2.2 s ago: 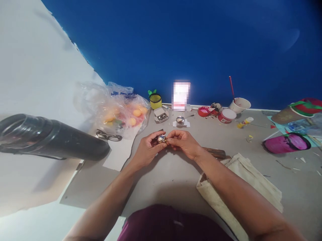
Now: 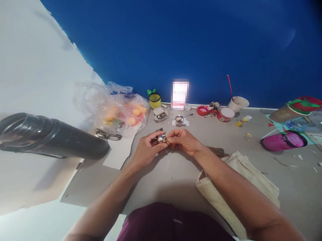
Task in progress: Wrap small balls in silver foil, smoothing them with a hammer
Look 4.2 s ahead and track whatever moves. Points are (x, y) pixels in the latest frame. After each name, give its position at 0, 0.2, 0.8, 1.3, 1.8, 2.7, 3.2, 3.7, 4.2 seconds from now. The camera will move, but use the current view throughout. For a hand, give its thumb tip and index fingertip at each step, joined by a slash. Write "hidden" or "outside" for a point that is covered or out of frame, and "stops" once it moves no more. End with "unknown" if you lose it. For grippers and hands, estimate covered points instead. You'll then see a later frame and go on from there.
small yellow ball partly covered in silver: (162, 139) (162, 140) (161, 137) (152, 135) (140, 128) (137, 127) (141, 125) hidden hidden
claw hammer with wooden handle: (210, 151) (210, 151) (210, 151) (184, 147) (180, 126) (180, 132) (182, 147) stops
left hand: (169, 144)/(165, 133) (169, 144)/(165, 134) (167, 140)/(166, 131) (160, 137)/(160, 130) (148, 131)/(143, 121) (145, 129)/(141, 120) (148, 126)/(147, 122) (158, 116)/(160, 120) (160, 115)/(160, 118)
right hand: (167, 140)/(168, 139) (166, 142)/(169, 140) (168, 135)/(172, 138) (170, 148)/(173, 144) (178, 127)/(179, 121) (175, 132)/(174, 125) (166, 146)/(165, 143) stops

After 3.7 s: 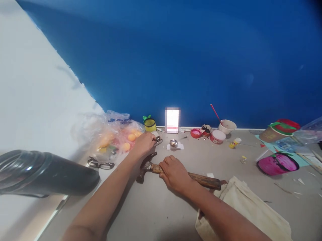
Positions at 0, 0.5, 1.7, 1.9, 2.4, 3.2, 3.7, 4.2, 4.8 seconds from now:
small yellow ball partly covered in silver: hidden hidden (155, 163) (153, 165) (151, 163) (151, 168) (154, 171) stops
claw hammer with wooden handle: (178, 175) (178, 174) (203, 189) stops
left hand: (154, 141)/(155, 145) (155, 140)/(156, 144) (158, 162)/(161, 155) (157, 165)/(158, 157) (155, 169)/(155, 156) (157, 174)/(156, 162) (159, 175)/(160, 165) stops
right hand: (160, 175)/(161, 171) (160, 175)/(161, 169) (165, 158)/(167, 157) (164, 161)/(165, 158) (164, 162)/(166, 161) (162, 166)/(163, 165) (157, 171)/(159, 170) stops

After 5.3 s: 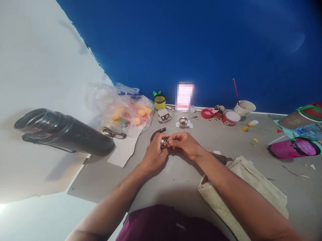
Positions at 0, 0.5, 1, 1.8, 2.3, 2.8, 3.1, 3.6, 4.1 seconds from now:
small yellow ball partly covered in silver: (164, 143) (164, 143) (164, 143) (163, 144) (159, 141) (141, 132) (144, 133) (146, 135) (139, 132)
claw hammer with wooden handle: (214, 157) (214, 157) (214, 157) (214, 157) (214, 157) (184, 145) (182, 133) (183, 137) (186, 150)
left hand: (165, 146)/(169, 139) (166, 146)/(169, 139) (166, 146)/(168, 139) (167, 146)/(167, 141) (165, 145)/(164, 138) (149, 137)/(146, 128) (151, 139)/(149, 130) (155, 139)/(152, 131) (145, 123)/(143, 130)
right hand: (168, 143)/(168, 143) (167, 143)/(168, 143) (168, 143)/(168, 143) (164, 145)/(168, 144) (170, 139)/(170, 139) (172, 142)/(174, 140) (177, 134)/(177, 127) (174, 134)/(175, 129) (168, 146)/(169, 143)

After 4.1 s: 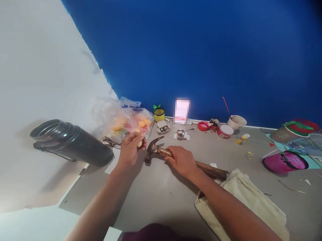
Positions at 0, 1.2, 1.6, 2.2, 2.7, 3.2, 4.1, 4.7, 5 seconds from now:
small yellow ball partly covered in silver: (139, 143) hidden hidden hidden hidden (163, 149) (164, 149) (165, 146) (166, 146)
claw hammer with wooden handle: (183, 161) (182, 158) (182, 158) (183, 157) (210, 166) stops
left hand: (145, 135)/(143, 141) (163, 128)/(164, 131) (163, 128)/(165, 131) (164, 127)/(165, 129) (170, 133)/(167, 134) (168, 136)/(170, 145) (163, 141)/(167, 144) (168, 147)/(168, 141) (168, 148)/(168, 142)
right hand: (166, 158)/(167, 154) (166, 160)/(167, 157) (166, 160)/(168, 158) (166, 160)/(167, 156) (167, 151)/(168, 150) (171, 147)/(173, 148) stops

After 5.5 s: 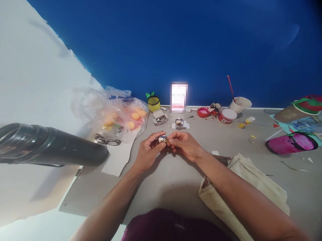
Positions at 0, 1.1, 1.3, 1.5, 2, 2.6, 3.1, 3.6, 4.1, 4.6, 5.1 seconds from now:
left hand: (166, 143)/(166, 134) (168, 143)/(165, 136) (169, 143)/(166, 136) (169, 144)/(166, 136) (168, 143)/(167, 135) (164, 140)/(165, 134) (160, 137)/(160, 132) (163, 141)/(163, 133) (163, 140)/(164, 134) (165, 141)/(166, 135) (167, 143)/(164, 135)
right hand: (168, 141)/(169, 141) (165, 140)/(168, 141) (165, 140)/(168, 141) (165, 141)/(168, 141) (168, 138)/(171, 140) (169, 135)/(172, 137) (181, 141)/(179, 141) (184, 141)/(181, 142) (173, 139)/(173, 142) (172, 142)/(171, 138) (171, 140)/(171, 138)

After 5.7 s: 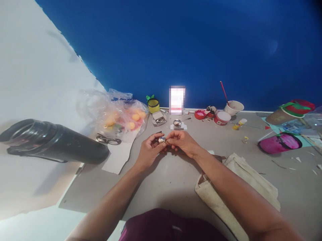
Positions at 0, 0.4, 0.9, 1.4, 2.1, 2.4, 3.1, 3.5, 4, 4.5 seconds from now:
left hand: (167, 143)/(164, 136) (168, 143)/(164, 136) (168, 142)/(164, 136) (167, 142)/(165, 135) (168, 142)/(166, 137) (169, 142)/(165, 136) (160, 137)/(161, 134) stops
right hand: (165, 141)/(167, 140) (165, 140)/(168, 141) (165, 140)/(167, 143) (166, 139)/(169, 143) (165, 140)/(170, 142) (164, 140)/(169, 141) (169, 140)/(169, 142) (161, 148)/(159, 138) (162, 143)/(159, 140) (163, 141)/(159, 140)

